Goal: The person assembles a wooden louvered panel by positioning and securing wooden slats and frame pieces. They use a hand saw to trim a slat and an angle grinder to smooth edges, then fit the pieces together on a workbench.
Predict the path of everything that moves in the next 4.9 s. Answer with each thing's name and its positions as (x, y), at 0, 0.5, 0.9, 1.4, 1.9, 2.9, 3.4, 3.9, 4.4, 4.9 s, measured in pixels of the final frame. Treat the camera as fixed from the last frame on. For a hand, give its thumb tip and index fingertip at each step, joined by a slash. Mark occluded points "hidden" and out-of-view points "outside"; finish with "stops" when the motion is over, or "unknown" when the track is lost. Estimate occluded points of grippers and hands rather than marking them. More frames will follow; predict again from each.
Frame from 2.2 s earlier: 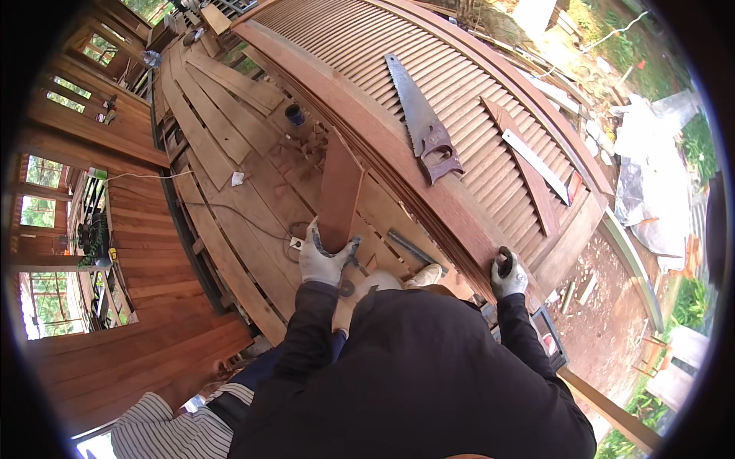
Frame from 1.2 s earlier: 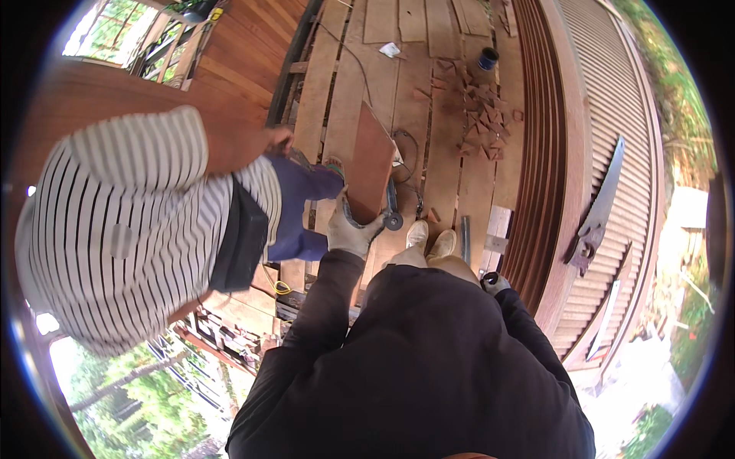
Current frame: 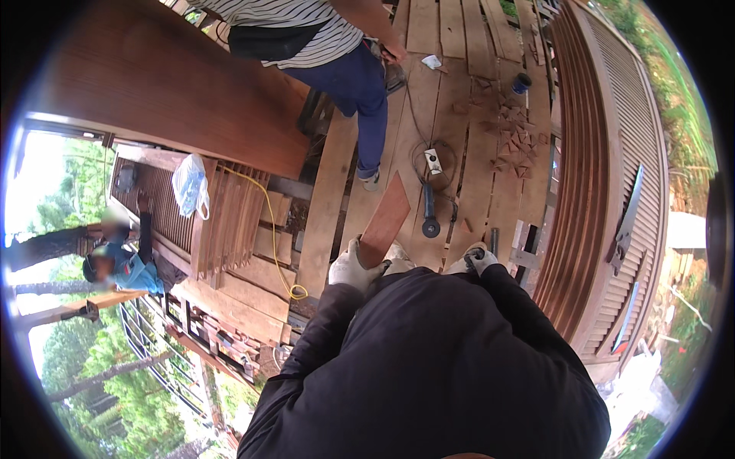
mitred reddish wooden frame board: (385, 221) (427, 190) (474, 198) (479, 188) (443, 159) (588, 364) (586, 378) (584, 372) (582, 381) (590, 358)
left hand: (389, 264)/(354, 237) (412, 236)/(387, 197) (456, 239)/(438, 200) (464, 230)/(450, 192) (435, 204)/(419, 167) (588, 329)/(589, 319) (563, 289)/(561, 278) (540, 279)/(539, 272) (548, 284)/(549, 274) (597, 318)/(614, 332)
right hand: (469, 254)/(470, 254) (486, 297)/(485, 303) (487, 285)/(484, 292) (503, 259)/(501, 263) (514, 242)/(513, 241) (548, 365)/(547, 381) (575, 367)/(564, 387) (580, 362)/(569, 383) (577, 374)/(571, 390) (567, 385)/(591, 372)

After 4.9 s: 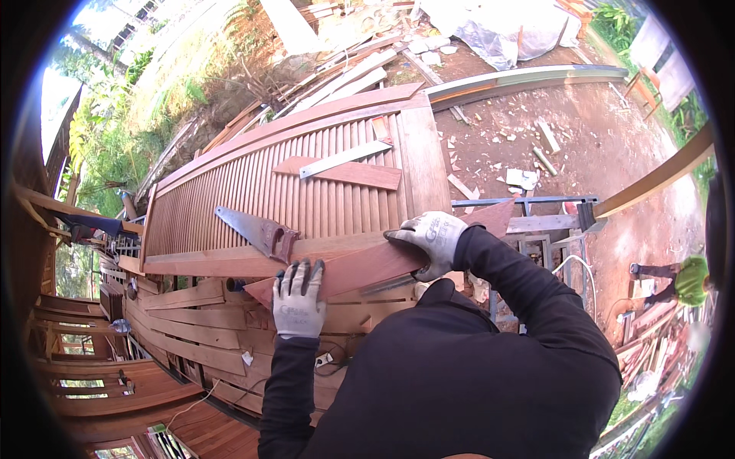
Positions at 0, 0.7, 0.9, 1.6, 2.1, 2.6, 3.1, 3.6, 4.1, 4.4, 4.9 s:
mitred reddish wooden frame board: (370, 266) (400, 178) (415, 181) (437, 153) (431, 156) (434, 167) stops
left hand: (319, 297)/(320, 262) (376, 267)/(367, 255) (386, 298)/(381, 291) (364, 354)/(362, 352) (362, 357)/(359, 356) (360, 363)/(356, 361) (360, 352)/(359, 353) (355, 353)/(354, 355) (357, 356)/(358, 358) (352, 350)/(355, 351) (362, 367)/(362, 368)
right hand: (418, 273)/(393, 235) (367, 214)/(390, 196) (397, 175)/(427, 163) (424, 160)/(457, 145) (419, 163)/(449, 146) (417, 172)/(449, 148) (421, 198)/(457, 170) (423, 198)/(456, 177) (422, 200)/(453, 181) unknown

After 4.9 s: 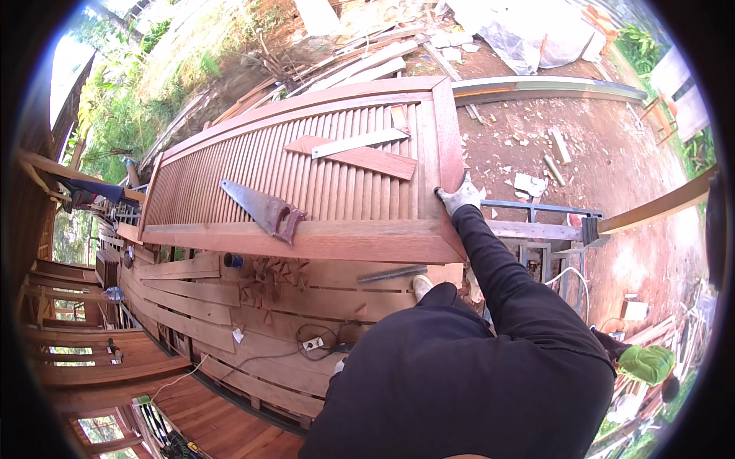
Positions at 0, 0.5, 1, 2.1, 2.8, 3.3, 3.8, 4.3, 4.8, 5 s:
mitred reddish wooden frame board: (449, 158) (450, 157) (449, 163) (449, 163) (449, 167) (449, 167) (449, 167) (453, 171) (422, 195) (414, 208)
wooden louvered panel: (281, 176) (281, 176) (281, 176) (281, 176) (281, 176) (281, 176) (281, 176) (283, 179) (264, 190) (261, 191)
left hand: (353, 355)/(353, 356) (353, 347)/(353, 348) (358, 356)/(355, 360) (360, 354)/(357, 359) (373, 372)/(372, 378) (366, 349)/(364, 345) (375, 246)/(380, 246) (374, 247)/(377, 258) (321, 279)/(323, 278) (307, 284)/(314, 283)
right hand: (434, 189)/(470, 172) (434, 193)/(469, 171) (433, 200)/(469, 178) (436, 199)/(469, 177) (386, 231)/(388, 196) (434, 193)/(445, 172) (476, 221)/(466, 224) (473, 219)/(470, 227) (419, 276)/(415, 269) (407, 288)/(401, 280)

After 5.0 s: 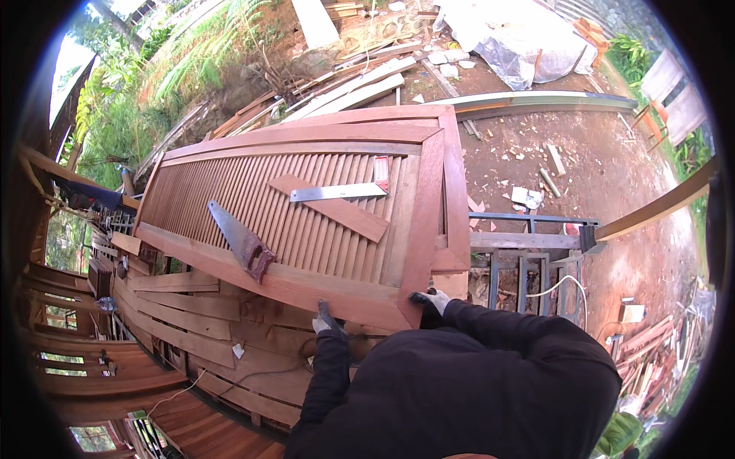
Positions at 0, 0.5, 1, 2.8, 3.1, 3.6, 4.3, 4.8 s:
mitred reddish wooden frame board: (425, 224) (407, 251) (400, 269) (402, 269) (404, 254) stops
wooden louvered panel: (266, 209) (259, 215) (258, 233) (268, 217) (274, 208) (272, 213) (271, 216) (272, 210)
left hand: (319, 300)/(324, 299) (293, 314)/(305, 319) (306, 339)/(315, 342) (306, 348)/(314, 360) (326, 326)/(310, 338) (418, 270)/(391, 255) stops
right hand: (416, 300)/(409, 293) (399, 341)/(388, 339) (445, 226)/(446, 224) (428, 187)/(426, 192) (440, 183)/(436, 188) (442, 207)/(440, 216) (421, 193)/(428, 191) (426, 185)/(427, 189)

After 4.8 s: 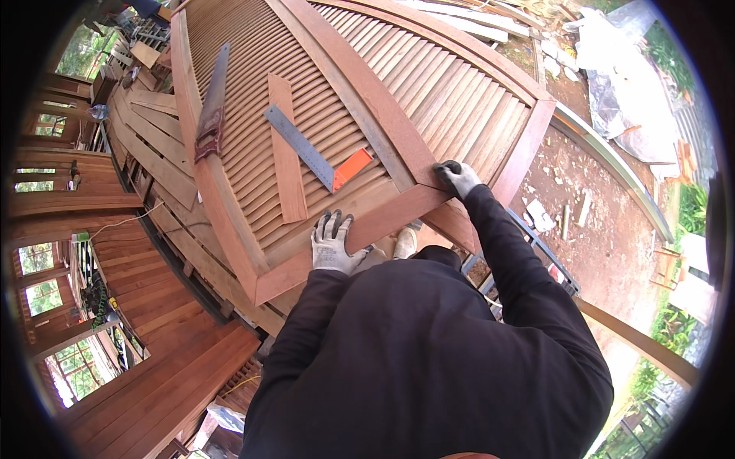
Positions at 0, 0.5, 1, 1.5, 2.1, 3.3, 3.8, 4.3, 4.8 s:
mitred reddish wooden frame board: (358, 235) (355, 236) (357, 234) (353, 234) (280, 263) stops
wooden louvered panel: (262, 94) (264, 97) (263, 97) (262, 96) (202, 171) stops
angle grinder: hidden hidden hidden hidden (317, 261) (317, 261) (311, 244) (322, 332) (309, 324)
left hand: (367, 250)/(348, 218) (274, 247)/(247, 243) (242, 268)/(236, 275) (321, 262)/(294, 235) (345, 256)/(331, 225) (347, 353)/(338, 348) (344, 355)/(339, 357) (321, 354)/(305, 352) (299, 359)/(299, 346)
right hand: (438, 169)/(438, 171) (452, 194)/(446, 196) (452, 193)/(445, 194) (452, 195)/(446, 193) (453, 192)/(451, 193) (342, 285)/(344, 272) (305, 254)/(306, 239) (315, 340)/(314, 327) (293, 360)/(284, 344)

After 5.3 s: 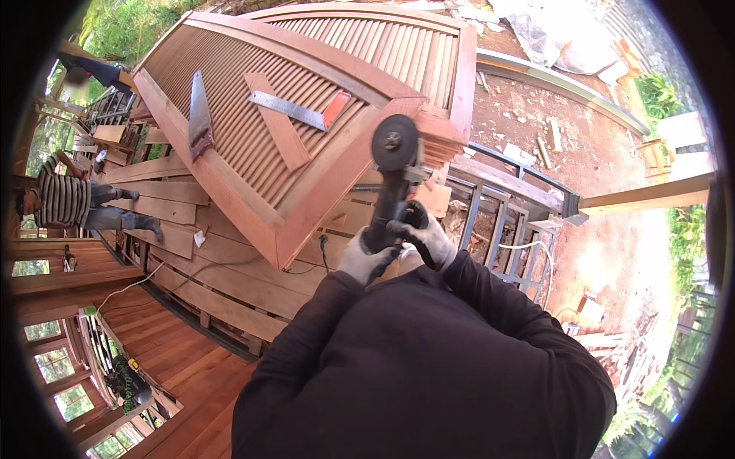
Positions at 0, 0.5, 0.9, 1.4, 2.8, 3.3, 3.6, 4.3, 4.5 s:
angle grinder: (392, 186) (553, 173) (601, 144) (545, 79) (450, 57) (436, 64) (447, 67) (468, 69) (469, 70)
left hand: (398, 249)/(389, 232) (396, 207)/(384, 188) (396, 150)/(363, 126) (391, 152)/(366, 128) (399, 131)/(376, 133) (418, 126)/(387, 117) (390, 150)/(360, 128) stops
right hand: (400, 222)/(401, 207) (562, 158)/(549, 152) (608, 131)/(597, 125) (536, 69)/(532, 65) (448, 57)/(443, 58) (430, 53)/(420, 58) (442, 54)/(430, 62) (462, 57)/(452, 60) (463, 59)/(454, 63)

